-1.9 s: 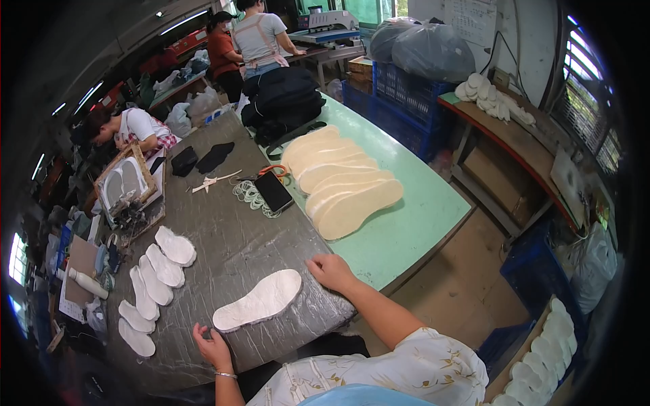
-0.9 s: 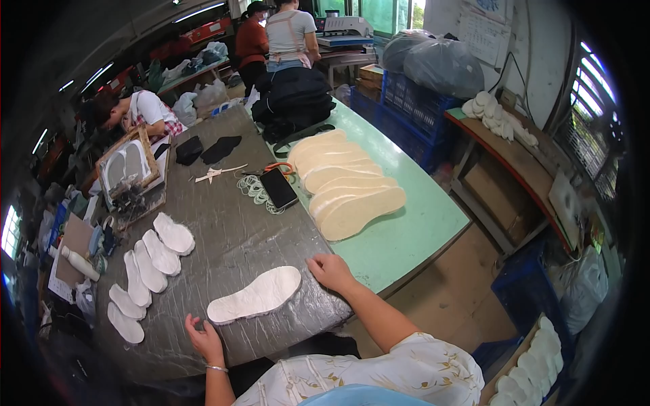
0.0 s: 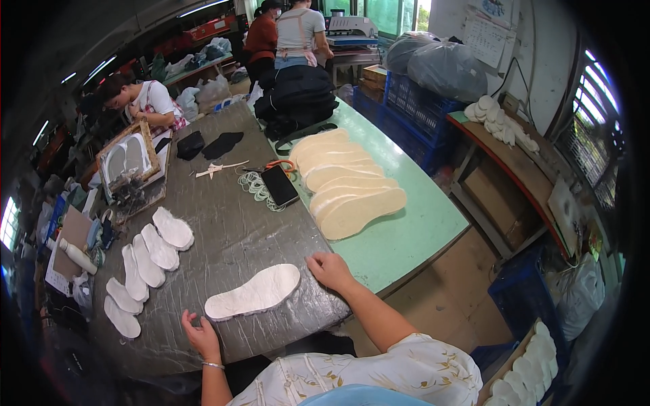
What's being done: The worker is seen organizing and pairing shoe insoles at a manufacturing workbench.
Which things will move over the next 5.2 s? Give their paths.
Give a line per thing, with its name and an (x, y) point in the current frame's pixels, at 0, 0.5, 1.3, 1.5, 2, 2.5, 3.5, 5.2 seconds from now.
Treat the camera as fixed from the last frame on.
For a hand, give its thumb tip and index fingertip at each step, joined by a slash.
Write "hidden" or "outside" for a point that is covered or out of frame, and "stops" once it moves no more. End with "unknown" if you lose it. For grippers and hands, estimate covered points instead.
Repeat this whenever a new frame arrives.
left hand: (202, 320)/(185, 310) (201, 320)/(185, 310) (201, 321)/(184, 311) (201, 321)/(184, 311) (202, 321)/(185, 311) (202, 320)/(186, 310) (197, 376)/(173, 369) unknown

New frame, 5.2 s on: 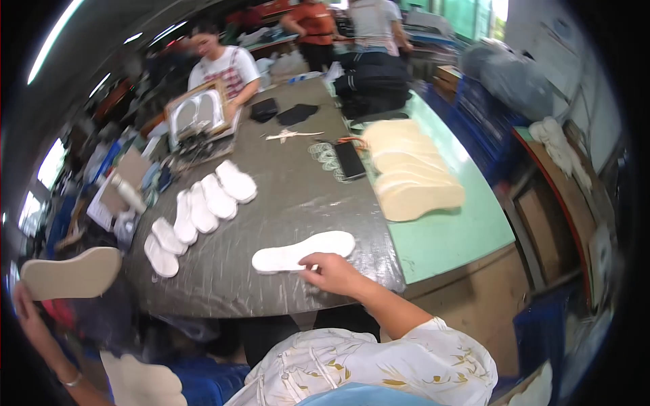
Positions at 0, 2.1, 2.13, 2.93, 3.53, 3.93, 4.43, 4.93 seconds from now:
beige foam insole: (71, 276) (286, 252) (286, 252) (281, 260) (283, 266) (288, 282) (297, 260) (304, 251)
left hand: (23, 290)/(19, 280) (216, 251)/(216, 247) (215, 251)/(216, 247) (214, 262)/(214, 259) (220, 274)/(218, 271) (226, 283)/(224, 280) (232, 263)/(234, 268) (236, 246)/(236, 252)
right hand: (303, 275)/(302, 264) (344, 263)/(344, 265) (344, 264)/(344, 265) (342, 269)/(341, 271) (342, 271)/(343, 273) (348, 279)/(350, 282) (352, 249)/(357, 257) (353, 240)/(358, 248)

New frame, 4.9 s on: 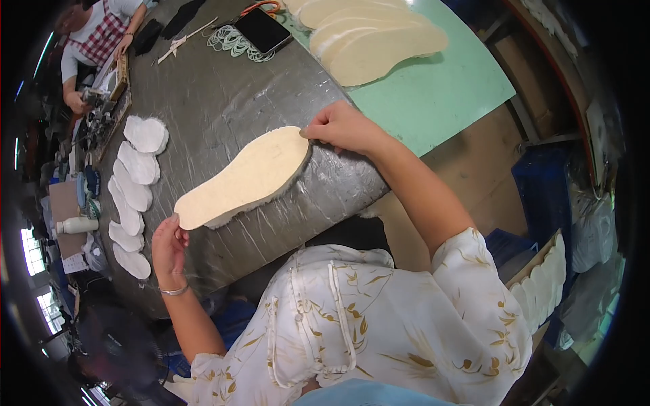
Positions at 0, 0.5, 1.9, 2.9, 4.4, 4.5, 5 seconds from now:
beige foam insole: (245, 180) (244, 180) (248, 180) (246, 184) (260, 170) (255, 171) (253, 174)
left hand: (173, 216)/(178, 222) (174, 217)/(179, 222) (181, 219)/(184, 228) (193, 214)/(200, 218) (198, 213)/(200, 209) (198, 215)/(198, 208) (207, 213)/(216, 213)
right hand: (303, 134)/(316, 140) (302, 136)/(313, 141) (303, 133)/(315, 137) (280, 182)/(276, 176) (228, 220)/(202, 188) (225, 218)/(200, 187) (221, 221)/(196, 189)

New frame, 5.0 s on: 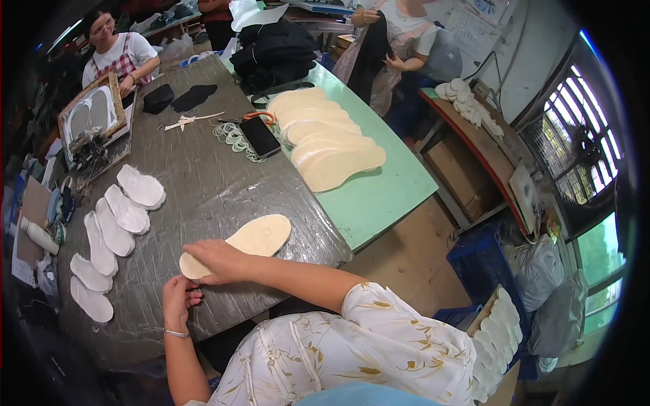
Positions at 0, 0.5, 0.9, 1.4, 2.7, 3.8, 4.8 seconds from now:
white fleece insole: hidden hidden hidden hidden (227, 256) (251, 260) (245, 263)
beige foam insole: (238, 246) (241, 242) (236, 253) (237, 252) (232, 268) (252, 269) (247, 272)
left hand: (185, 275)/(191, 278) (195, 268)/(199, 269) (193, 272)/(196, 274) (192, 272)/(197, 273) (201, 290)/(192, 274) (248, 275)/(245, 264) (249, 279)/(241, 255)
right hand: (203, 280)/(187, 247) (209, 267)/(197, 233) (210, 276)/(192, 246) (209, 277)/(196, 246) (246, 261)/(240, 251) (285, 262)/(278, 233) (268, 265)/(260, 260)

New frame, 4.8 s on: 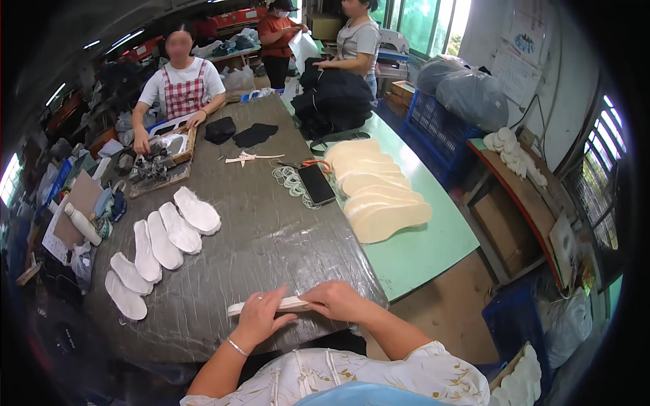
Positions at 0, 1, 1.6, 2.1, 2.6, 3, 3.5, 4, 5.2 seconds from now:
white fleece insole: (288, 300) (288, 278) (277, 262) (277, 260) (291, 240) (264, 237) (274, 273) (283, 277) (283, 247)
beige foam insole: (288, 309) (289, 287) (277, 276) (276, 272) (282, 262) (264, 255) (274, 283) (284, 285) (282, 262)
left hand: (289, 315)/(286, 293) (249, 305)/(249, 294) (238, 303)/(236, 286) (238, 301)/(238, 293) (281, 273)/(269, 229) (237, 248)/(235, 238) (233, 295)/(232, 283) (243, 294)/(242, 289) (236, 279)/(238, 277)
right hand: (309, 306)/(303, 300) (329, 282)/(328, 276) (311, 271)/(306, 265) (311, 269)/(307, 255) (300, 261)/(294, 246) (294, 268)/(289, 250) (311, 277)/(310, 268) (334, 283)/(330, 276) (329, 251)/(328, 252)

